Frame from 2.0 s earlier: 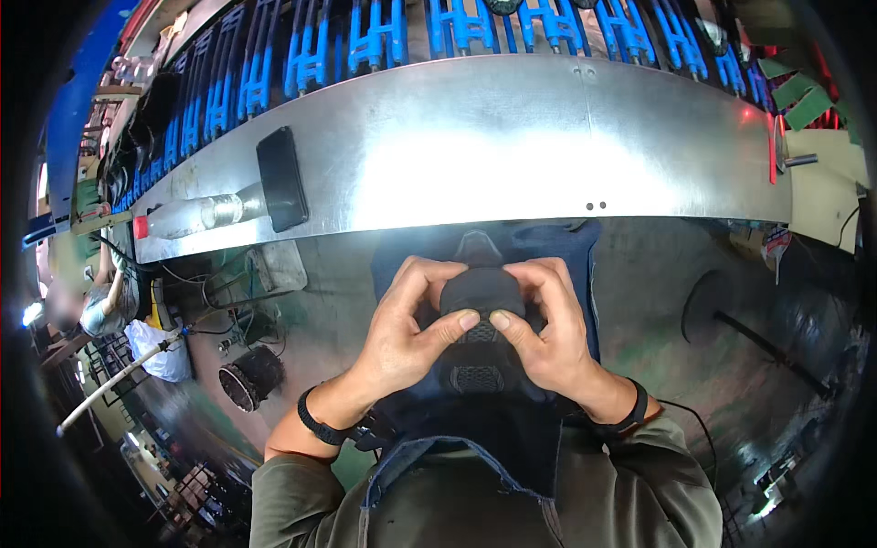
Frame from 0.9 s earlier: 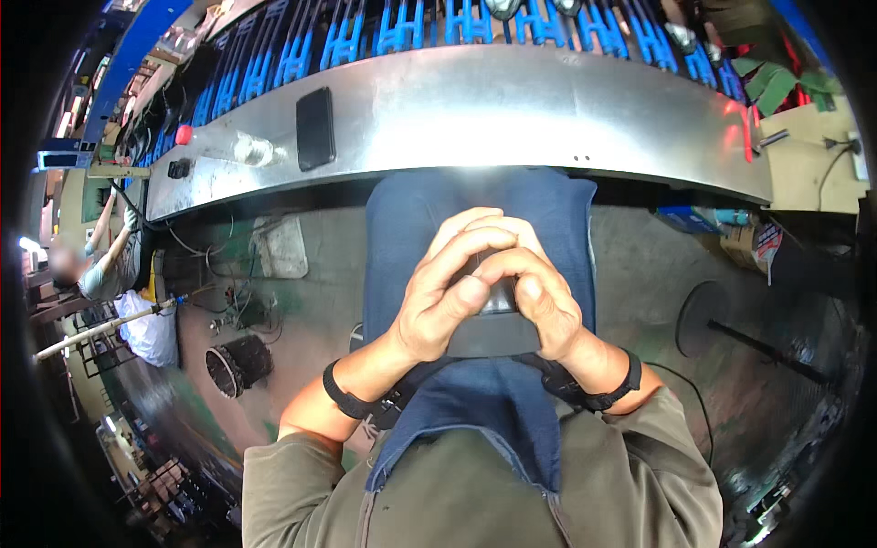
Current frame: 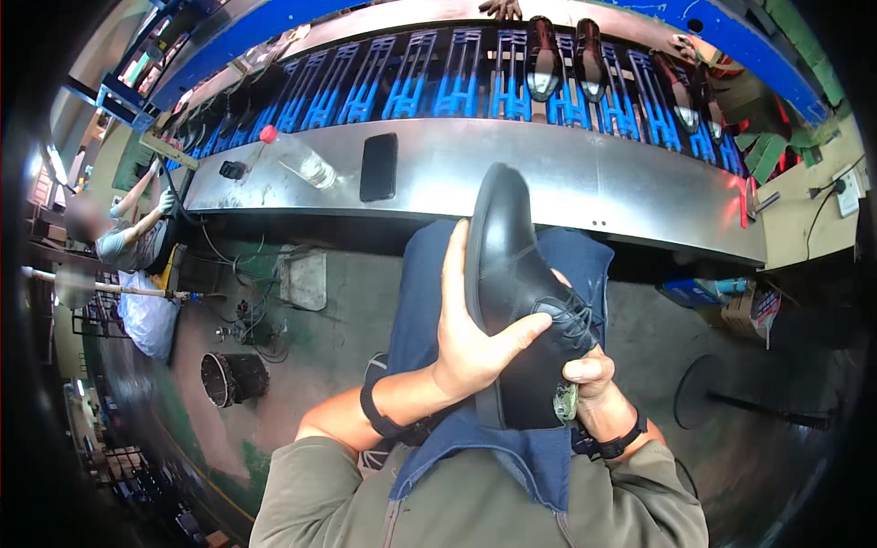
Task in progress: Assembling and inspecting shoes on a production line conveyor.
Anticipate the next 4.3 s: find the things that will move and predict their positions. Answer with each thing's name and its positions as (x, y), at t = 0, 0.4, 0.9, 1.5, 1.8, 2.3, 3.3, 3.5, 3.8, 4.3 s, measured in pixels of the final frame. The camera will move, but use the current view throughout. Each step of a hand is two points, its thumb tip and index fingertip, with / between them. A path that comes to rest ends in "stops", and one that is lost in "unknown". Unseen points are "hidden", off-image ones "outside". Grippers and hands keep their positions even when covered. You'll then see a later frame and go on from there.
black leather shoe with sole: (521, 295) (483, 287) (487, 292) (594, 301) (563, 214) (392, 83) (379, 82) stops
black lace-up leather shoe: (543, 58) (543, 58) (543, 58) (543, 58) (543, 58) (517, 68) (630, 162) (626, 164) (625, 174) (595, 370)
black rubber sole: hidden hidden hidden hidden hidden hidden outside outside (520, 196) (442, 295)
left hand: (549, 325)/(470, 224) (444, 263)/(488, 243) (438, 262)/(491, 259) (545, 344)/(562, 286) (546, 241)/(535, 206) (408, 102)/(372, 79) outside outside (521, 356)/(505, 345) (397, 224)/(392, 222)
right hand: (574, 368)/(539, 276) (532, 347)/(552, 249) (545, 337)/(552, 290) (639, 283)/(611, 286) (633, 191)/(599, 199) (530, 73)/(548, 74) (617, 230)/(635, 210) (615, 229)/(633, 207) (623, 221)/(641, 192) (598, 281)/(607, 263)

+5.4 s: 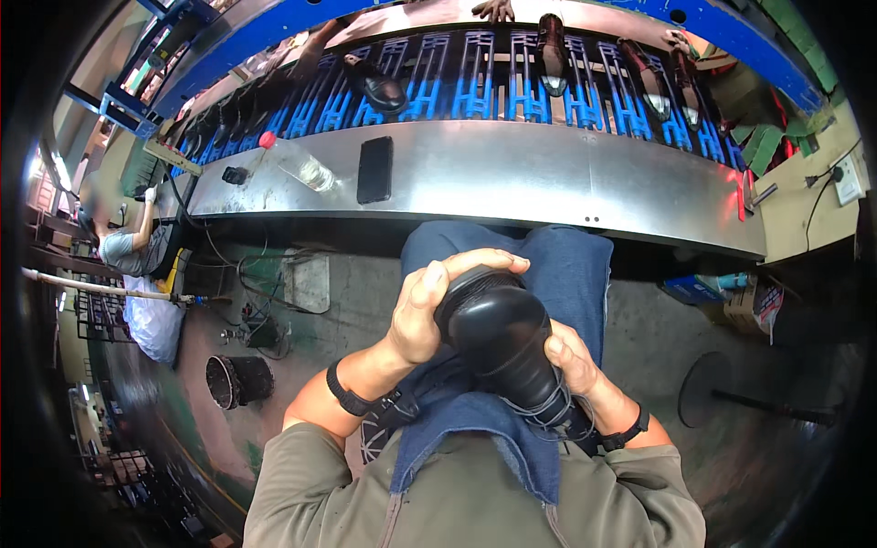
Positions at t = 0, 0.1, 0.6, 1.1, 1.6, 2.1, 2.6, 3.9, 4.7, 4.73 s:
black lace-up leather shoe: (507, 345) (509, 346) (511, 346) (515, 358) (520, 345) (561, 313) (557, 318) (450, 325) (480, 271) (485, 251)
black rubber sole: (459, 290) (462, 291) (466, 290) (474, 304) (472, 305) (530, 275) (533, 271) (494, 308) (469, 353) (479, 326)
left hand: (425, 260)/(507, 264) (430, 264)/(509, 263) (436, 271)/(512, 266) (442, 290)/(522, 280) (505, 337)/(506, 263) (551, 332)/(523, 232) (536, 313)/(534, 233) (416, 261)/(474, 263) (451, 279)/(458, 248) (443, 288)/(454, 251)
right hand: (549, 339)/(509, 317) (549, 338)/(508, 316) (549, 334)/(509, 316) (554, 341)/(510, 323) (548, 331)/(510, 320) (584, 292)/(534, 296) (565, 302)/(527, 306) (466, 307)/(482, 259) (464, 293)/(468, 201) (471, 276)/(485, 185)

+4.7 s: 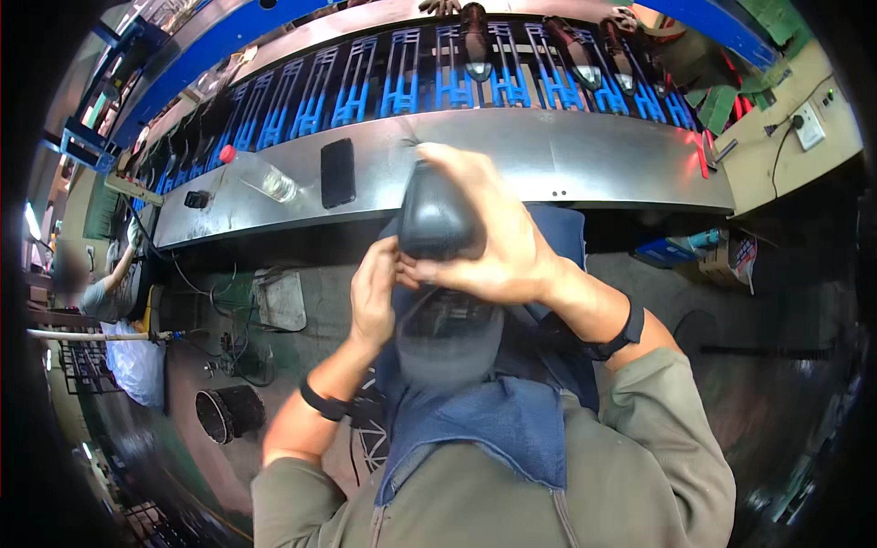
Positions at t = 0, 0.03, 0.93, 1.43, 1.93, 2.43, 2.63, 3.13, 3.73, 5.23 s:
black lace-up leather shoe: (444, 253) (446, 232) (478, 207) (481, 217) (491, 257) (484, 270) (459, 255) (498, 253) (480, 265) (355, 96)
black lace-up leather shoe: (476, 41) (476, 41) (476, 41) (476, 41) (476, 41) (476, 41) (476, 41) (476, 41) hidden (429, 38)
black rubber sole: (447, 336) (452, 306) (481, 231) (483, 229) (493, 282) (462, 215) (451, 192) hidden hidden hidden
left hand: (417, 266)/(420, 237) (410, 276)/(416, 240) (483, 227)/(468, 210) (478, 239)/(480, 209) (462, 250)/(493, 226) (442, 273)/(397, 180) (451, 243)/(435, 198) (503, 220)/(482, 178) (471, 225)/(450, 208) (362, 69)/(344, 73)
right hand: (432, 276)/(422, 180) (436, 258)/(437, 166) (491, 227)/(497, 200) (494, 229)/(492, 192) (522, 247)/(485, 246) (530, 190)/(509, 171) (473, 250)/(487, 188) (512, 219)/(512, 178) (492, 244)/(508, 214) (432, 76)/(451, 53)

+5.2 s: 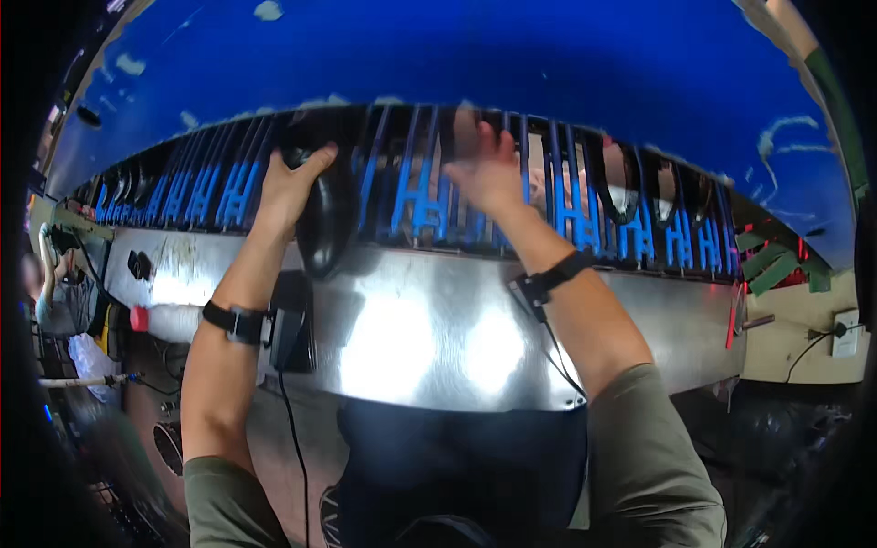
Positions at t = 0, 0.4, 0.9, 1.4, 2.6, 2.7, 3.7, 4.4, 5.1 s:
black lace-up leather shoe: (326, 205) (280, 181) stops
black lace-up leather shoe: (466, 140) (508, 181) (591, 381) (611, 411) outside outside outside outside outside
black rubber sole: hidden outside outside (357, 355) (378, 508) (383, 511) hidden outside (434, 515)
left hand: (339, 159)/(314, 148) (387, 240)/(370, 186) outside outside (269, 531)/(360, 547) (280, 537)/outside unknown
right hand: (450, 168)/(484, 132) (562, 202)/(544, 194) (582, 408)/(612, 388) (613, 416)/(646, 398) (560, 512)/(501, 512) (549, 528)/(490, 522) outside outside outside/(479, 547)

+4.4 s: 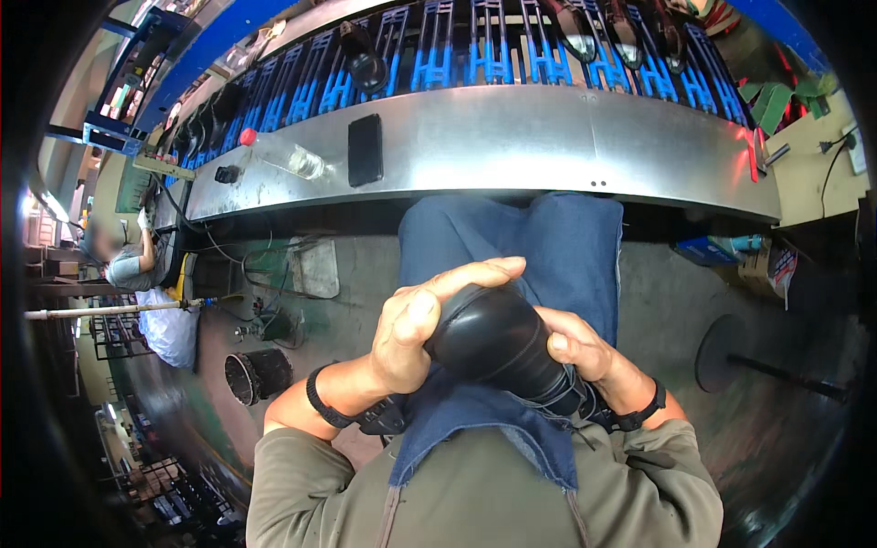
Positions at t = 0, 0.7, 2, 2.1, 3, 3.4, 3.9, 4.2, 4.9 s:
black lace-up leather shoe: (507, 349) (521, 314) (476, 267) (446, 276) (463, 312) (467, 328) (461, 321) (466, 313) (524, 230)
black rubber sole: (449, 312) (471, 276) (518, 211) (512, 242) (524, 303) (524, 332) (491, 291) (501, 291) (517, 274)
left hand: (419, 294)/(499, 278) (508, 302)/(472, 223) (467, 247)/(456, 199) (422, 239)/(446, 209) (450, 239)/(425, 164) (445, 254)/(433, 177) (428, 226)/(424, 185) (420, 220)/(462, 215) (529, 276)/(517, 218)
right hand: (547, 335)/(504, 326) (559, 312)/(512, 302) (515, 278)/(502, 262) (464, 306)/(491, 277) (457, 268)/(460, 194) (468, 267)/(457, 218) (470, 301)/(468, 234) (530, 351)/(516, 299) (510, 217)/(530, 166)

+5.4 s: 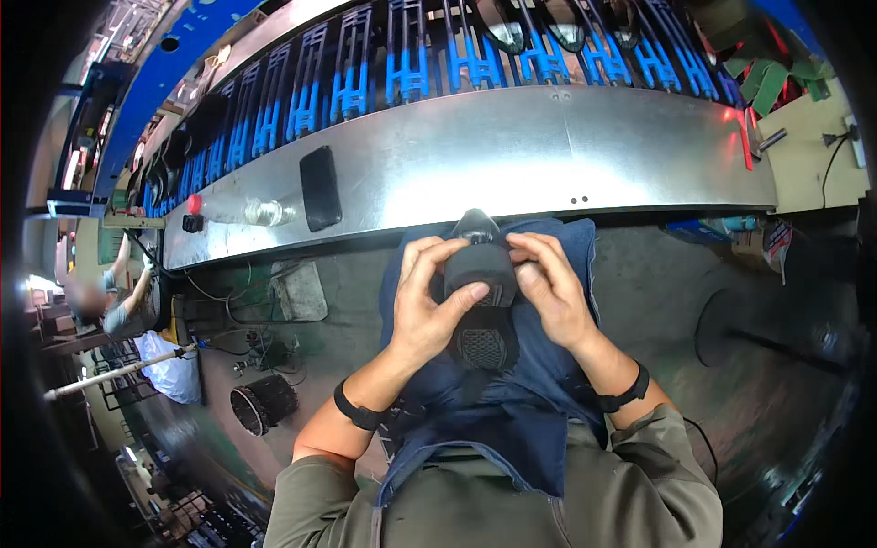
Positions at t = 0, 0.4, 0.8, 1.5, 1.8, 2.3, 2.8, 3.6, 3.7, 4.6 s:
black lace-up leather shoe: (478, 260) (485, 223) (487, 234) (489, 357) (468, 347) (593, 339) (544, 221) (304, 69) (304, 69) hidden
black lace-up leather shoe: (499, 21) (499, 21) (499, 21) (499, 21) (499, 21) (499, 21) (499, 21) (549, 87) (580, 126) (646, 184)
black rubber sole: (481, 312) (486, 265) (488, 274) (498, 296) (503, 307) (531, 283) (561, 256) (304, 75) (304, 75) hidden
left hand: (478, 289)/(459, 247) (488, 259)/(471, 232) (488, 267)/(436, 213) (424, 327)/(427, 251) (430, 289)/(464, 283) (520, 372)/(537, 305) (524, 277)/(512, 208) (389, 105)/(376, 67) (426, 98)/(422, 54) outside/(248, 22)
right hand: (508, 274)/(512, 235) (493, 261)/(504, 224) (476, 212)/(464, 217) (516, 236)/(502, 209) (480, 313)/(506, 261) (644, 286)/(612, 286) (619, 179)/(583, 190) (625, 133)/(608, 131) (650, 164)/(635, 163) (638, 216)/(661, 189)

